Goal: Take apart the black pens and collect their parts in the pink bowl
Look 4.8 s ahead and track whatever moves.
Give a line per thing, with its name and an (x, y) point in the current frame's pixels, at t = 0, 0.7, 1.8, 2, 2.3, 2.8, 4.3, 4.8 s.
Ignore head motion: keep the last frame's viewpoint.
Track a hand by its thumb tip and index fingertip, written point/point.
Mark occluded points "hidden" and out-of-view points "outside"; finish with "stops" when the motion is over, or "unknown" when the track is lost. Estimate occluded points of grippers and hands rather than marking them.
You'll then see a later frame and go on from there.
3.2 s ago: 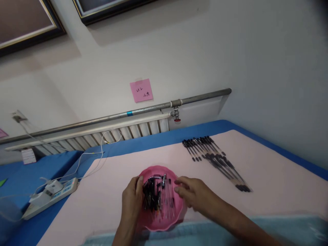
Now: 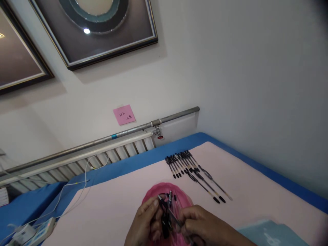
black pen with clear barrel: (174, 219) (168, 225) (166, 228) (169, 227) (174, 222) (179, 224) (182, 205) (182, 204)
left hand: (159, 199)/(163, 201) (154, 199)/(159, 200) (153, 200)/(157, 201) (154, 200)/(158, 200) (159, 200)/(161, 202) (158, 202)/(153, 203) (185, 226)/(187, 233) (182, 223)/(177, 231)
right hand: (187, 231)/(182, 232) (175, 235)/(177, 241) (170, 234)/(172, 238) (172, 232)/(176, 233) (180, 233)/(182, 227) (181, 228)/(184, 226) (174, 207)/(180, 212) (176, 205)/(179, 209)

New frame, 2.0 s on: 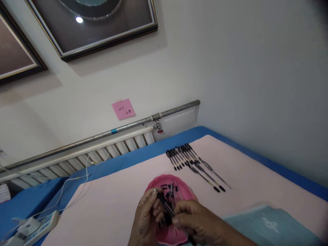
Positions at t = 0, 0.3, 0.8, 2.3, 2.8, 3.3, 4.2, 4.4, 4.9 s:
black pen with clear barrel: (172, 215) (177, 210) (182, 212) (185, 194) (185, 194) (184, 193) (180, 221) (176, 224) (181, 204)
left hand: (157, 191)/(161, 191) (162, 191)/(164, 192) (161, 193)/(156, 194) (188, 214)/(190, 220) (186, 210)/(181, 218) (179, 205)/(186, 224) (162, 192)/(167, 196) (162, 191)/(164, 196) (149, 186)/(151, 193)
right hand: (176, 219)/(179, 220) (183, 220)/(185, 215) (184, 215)/(187, 214) (178, 196)/(183, 201) (179, 194)/(182, 198) (181, 196)/(180, 196) (185, 234)/(184, 234) outside (179, 207)/(175, 196)

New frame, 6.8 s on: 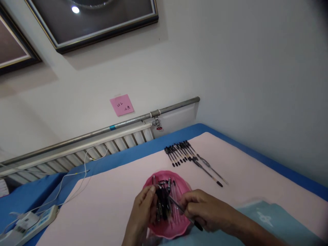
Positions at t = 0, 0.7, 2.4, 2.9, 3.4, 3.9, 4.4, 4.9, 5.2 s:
black pen with clear barrel: (181, 208) (175, 217) (189, 218) (194, 209) (195, 211) (185, 221) (188, 213) (183, 192) (184, 192)
left hand: (156, 185)/(158, 192) (155, 186)/(158, 188) (146, 183)/(142, 196) (150, 185)/(147, 185) (150, 187)/(145, 200) (172, 193)/(170, 201) (154, 188)/(152, 194) (187, 213)/(185, 216) (176, 196)/(186, 215)
right hand: (189, 214)/(185, 211) (177, 214)/(182, 220) (189, 222)/(188, 217) (193, 210)/(192, 210) (194, 212)/(193, 214) (185, 217)/(183, 217) (188, 213)/(189, 214) (179, 192)/(183, 195) (181, 186)/(185, 191)

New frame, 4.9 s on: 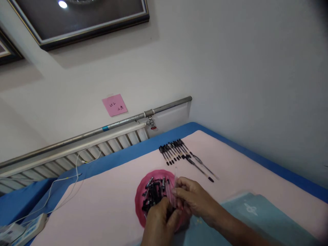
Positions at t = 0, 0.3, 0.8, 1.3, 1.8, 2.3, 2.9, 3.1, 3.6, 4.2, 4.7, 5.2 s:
black pen with clear barrel: (198, 169) (198, 169) (198, 169) (198, 169) (198, 169) (175, 188) (180, 206) (175, 210) (171, 214) (167, 213) (167, 211) (168, 216)
left hand: (180, 210)/(179, 213) (170, 194)/(179, 212) (173, 196)/(176, 209) (165, 194)/(165, 205) (150, 197)/(151, 195) (157, 187)/(159, 192) (137, 183)/(136, 191) (150, 186)/(152, 186) (150, 187)/(157, 188) (148, 186)/(150, 190) (148, 186)/(151, 188) (149, 186)/(153, 187)
right hand: (172, 190)/(176, 192) (174, 184)/(178, 188) (173, 185)/(177, 189) (174, 183)/(178, 187) (195, 174)/(192, 174) (186, 194)/(177, 194) (190, 212)/(186, 213) (184, 213)/(179, 213) (179, 219)/(176, 219) (171, 217)/(174, 223) (169, 209)/(167, 219) (168, 218)/(172, 221)

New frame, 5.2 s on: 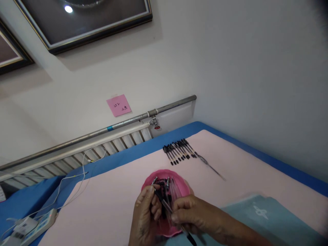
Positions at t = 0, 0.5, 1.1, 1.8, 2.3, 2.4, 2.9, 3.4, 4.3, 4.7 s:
black pen with clear barrel: (174, 216) (188, 220) (193, 212) (190, 212) (184, 217) (185, 210) (183, 190) (184, 187) (184, 189) hidden
left hand: (154, 185)/(158, 187) (144, 183)/(139, 196) (143, 184)/(142, 187) (151, 188)/(146, 203) (156, 188)/(152, 196) (149, 186)/(143, 198) (188, 211)/(184, 213) (175, 194)/(183, 218) (161, 189)/(162, 206) (153, 192)/(153, 199)
right hand: (174, 218)/(178, 221) (188, 230)/(188, 222) (194, 218)/(196, 215) (191, 214)/(193, 213) (186, 220)/(187, 220) (187, 215)/(189, 215) (178, 189)/(182, 192) (179, 188)/(182, 189) (179, 189)/(180, 190) (211, 169)/(207, 169)

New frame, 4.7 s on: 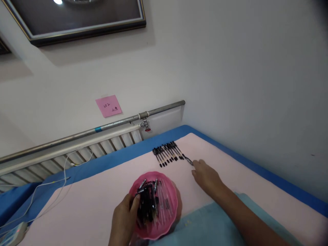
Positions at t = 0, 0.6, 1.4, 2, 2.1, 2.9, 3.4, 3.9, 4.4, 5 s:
black pen with clear barrel: (196, 166) (160, 209) (165, 204) (157, 217) (157, 217) (153, 217) (157, 212) (161, 210) (167, 194) (164, 196)
left hand: (140, 195)/(139, 201) (151, 191)/(151, 199) unknown
right hand: (195, 170)/(192, 170) (173, 213)/(167, 213) (177, 213)/(171, 210) (163, 218)/(165, 229) (161, 220)/(163, 228) (159, 229)/(159, 230) (162, 225)/(164, 219) (168, 213)/(167, 219) (172, 197)/(173, 202) (169, 200)/(171, 205)

